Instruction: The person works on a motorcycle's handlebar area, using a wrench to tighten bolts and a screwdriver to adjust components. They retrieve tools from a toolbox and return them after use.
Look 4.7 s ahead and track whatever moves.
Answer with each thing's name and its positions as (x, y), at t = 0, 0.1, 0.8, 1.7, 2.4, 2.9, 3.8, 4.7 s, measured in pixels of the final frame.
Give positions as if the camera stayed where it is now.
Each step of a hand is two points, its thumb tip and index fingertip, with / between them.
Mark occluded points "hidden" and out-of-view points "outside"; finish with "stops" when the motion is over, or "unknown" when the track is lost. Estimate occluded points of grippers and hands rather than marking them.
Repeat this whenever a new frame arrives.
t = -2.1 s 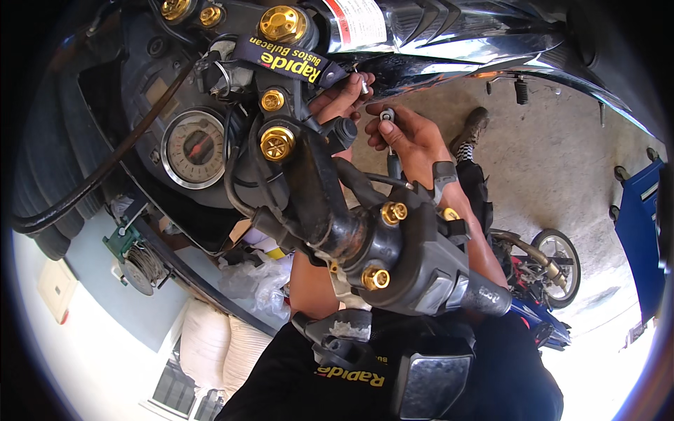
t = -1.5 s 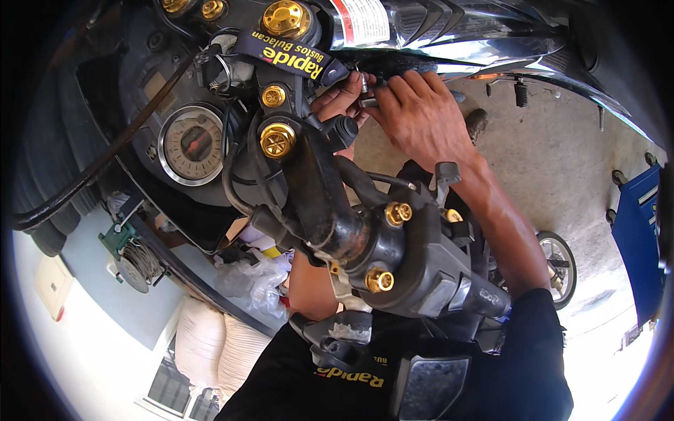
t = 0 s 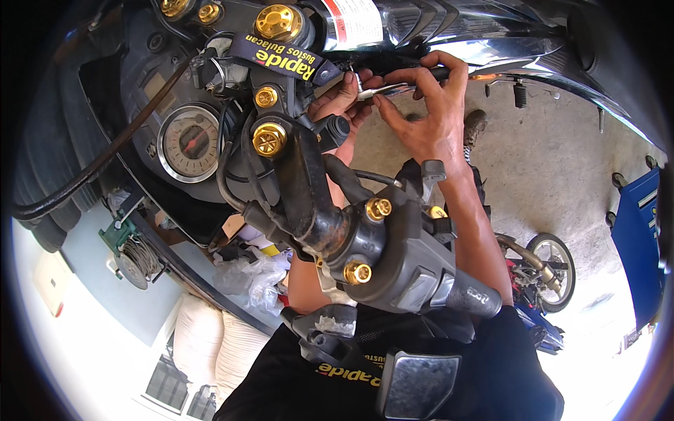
left hand: (353, 76)/(353, 69) (356, 76)/(357, 69) (362, 77)/(353, 72) (356, 68)/(361, 71) (350, 77)/(353, 70) (342, 87)/(336, 78) (347, 78)/(366, 80) (362, 75)/(368, 75)
right hand: (386, 101)/(396, 77) (387, 100)/(396, 77) (423, 75)/(422, 73) (389, 86)/(408, 73) (424, 70)/(430, 70) (429, 70)/(423, 75) (410, 79)/(423, 75) (391, 95)/(408, 80)

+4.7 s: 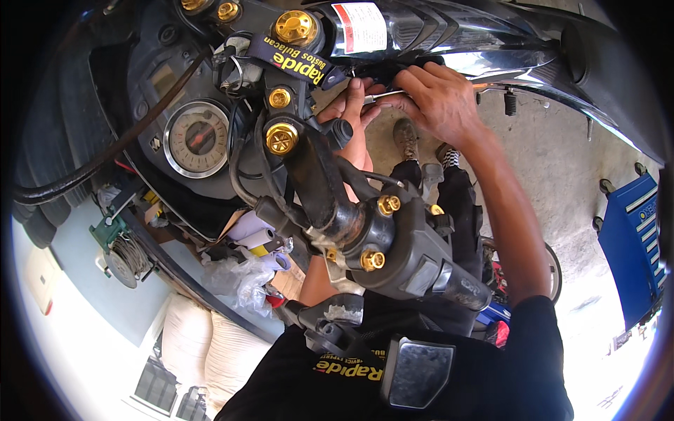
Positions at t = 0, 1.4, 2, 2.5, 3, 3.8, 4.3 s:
ratchet wrench with blue-grey handle: (402, 93) (400, 97) (397, 95) (397, 94) (400, 96) (391, 121) (451, 168)
left hand: (362, 81)/(367, 81) (351, 85)/(360, 82) (349, 83)/(358, 82) (353, 82)/(362, 78) (354, 79)/(362, 78) (354, 121)/(369, 100) (427, 161)/(437, 153)
right hand: (387, 101)/(405, 88) (404, 100)/(408, 92) (392, 100)/(400, 89) (401, 97)/(400, 91) (397, 96)/(407, 91) (416, 129)/(397, 107) (454, 181)/(441, 151)

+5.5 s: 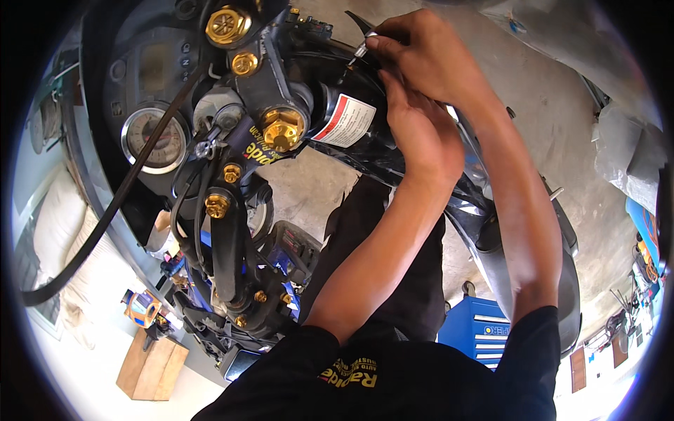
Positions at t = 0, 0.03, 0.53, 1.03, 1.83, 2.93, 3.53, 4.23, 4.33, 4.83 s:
ratchet wrench with blue-grey handle: (373, 42) (374, 43) (374, 37) (389, 47) (354, 25) (374, 46) (364, 37) (345, 13) (374, 41) (410, 61)
left hand: (383, 73)/(406, 45) (383, 73)/(407, 45) (380, 66)/(406, 36) (371, 49)/(386, 39) (365, 52)/(369, 26) (367, 54)/(373, 32) (368, 56)/(372, 35) (368, 55)/(375, 28) (370, 55)/(379, 30) (367, 58)/(369, 36)
right hand: (373, 43)/(380, 36) (372, 43)/(378, 36) (385, 35)/(388, 35) (375, 22)/(379, 21) (372, 35)/(369, 32) (369, 35)/(369, 27) (379, 40)/(367, 37) (377, 36)/(366, 31) (375, 40)/(361, 35) (384, 50)/(373, 39)

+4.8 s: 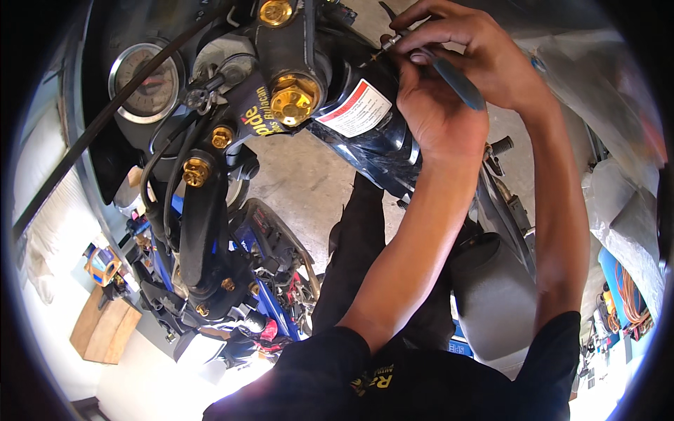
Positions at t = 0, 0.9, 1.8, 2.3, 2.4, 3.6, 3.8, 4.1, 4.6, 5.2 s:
ratchet wrench with blue-grey handle: (442, 69) (378, 7) (441, 84) (430, 70) (391, 43) (395, 43) (430, 78) (425, 73) (415, 64) (370, 9)
left hand: (394, 55)/(402, 33) (398, 58)/(407, 36) (397, 62)/(409, 33) (405, 56)/(414, 30) (402, 61)/(413, 31) (405, 61)/(407, 34) (406, 62)/(409, 38) (409, 58)/(413, 31) (399, 62)/(414, 32) (401, 67)/(406, 42)
right hand: (418, 50)/(410, 36) (407, 40)/(406, 30) (419, 58)/(408, 43) (419, 51)/(412, 41) (420, 45)/(406, 33) (414, 41)/(406, 25) (416, 52)/(405, 39) (415, 43)/(404, 32) (417, 52)/(411, 37) (405, 45)/(404, 29)

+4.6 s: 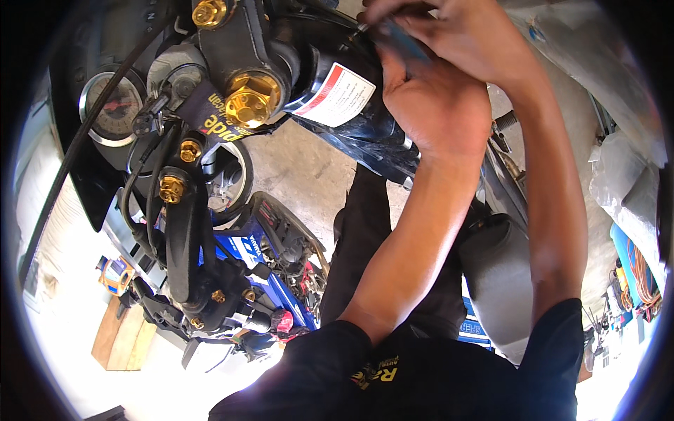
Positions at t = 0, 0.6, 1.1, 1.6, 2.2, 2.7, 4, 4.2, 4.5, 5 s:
ratchet wrench with blue-grey handle: (396, 40) outside outside (416, 27) (380, 13) (383, 10) hidden hidden hidden hidden
left hand: (379, 40)/(391, 6) (383, 45)/(384, 18) (386, 44)/(398, 13) (391, 122)/(390, 94) (294, 107)/(286, 111) (310, 113)/(304, 119) (324, 110)/(304, 116) (324, 113)/(305, 121) stops
right hand: (396, 27)/(386, 12) (382, 21)/(379, 4) (384, 23)/(385, 8) (403, 15)/(385, 6) (376, 21)/(383, 14) (372, 21)/(387, 17) (391, 36)/(406, 44) (389, 34)/(402, 47) (394, 37)/(404, 49) (402, 48)/(400, 49)

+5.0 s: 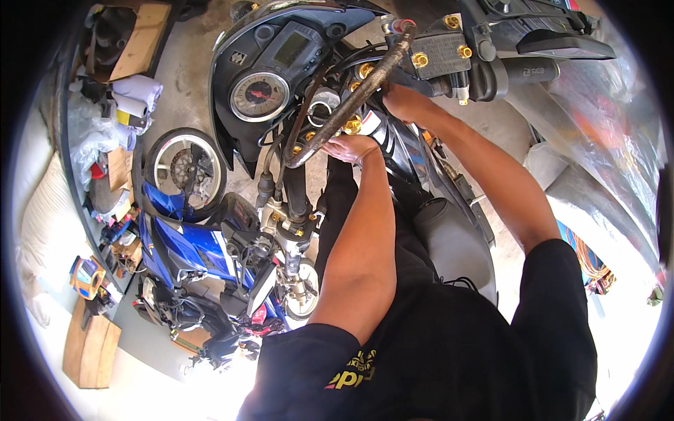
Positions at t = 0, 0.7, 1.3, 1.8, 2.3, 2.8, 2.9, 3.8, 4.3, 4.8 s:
ratchet wrench with blue-grey handle: hidden hidden hidden hidden hidden hidden hidden hidden (448, 287) (338, 339)
left hand: (330, 129)/(313, 134) (329, 128)/(316, 135) (335, 124)/(315, 137) (334, 125)/(315, 136) (333, 127)/(315, 136) (332, 129)/(316, 139) (334, 127)/(317, 137) (328, 127)/(313, 129) (318, 119)/(308, 119) (461, 256)/(463, 248)
right hand: (384, 93)/(381, 91) (384, 96)/(380, 88) (383, 98)/(386, 94) (384, 102)/(379, 85) (382, 101)/(377, 87) (377, 101)/(378, 87) (379, 94)/(384, 89) (414, 85)/(414, 92) (438, 278)/(436, 284) (353, 331)/(348, 333)

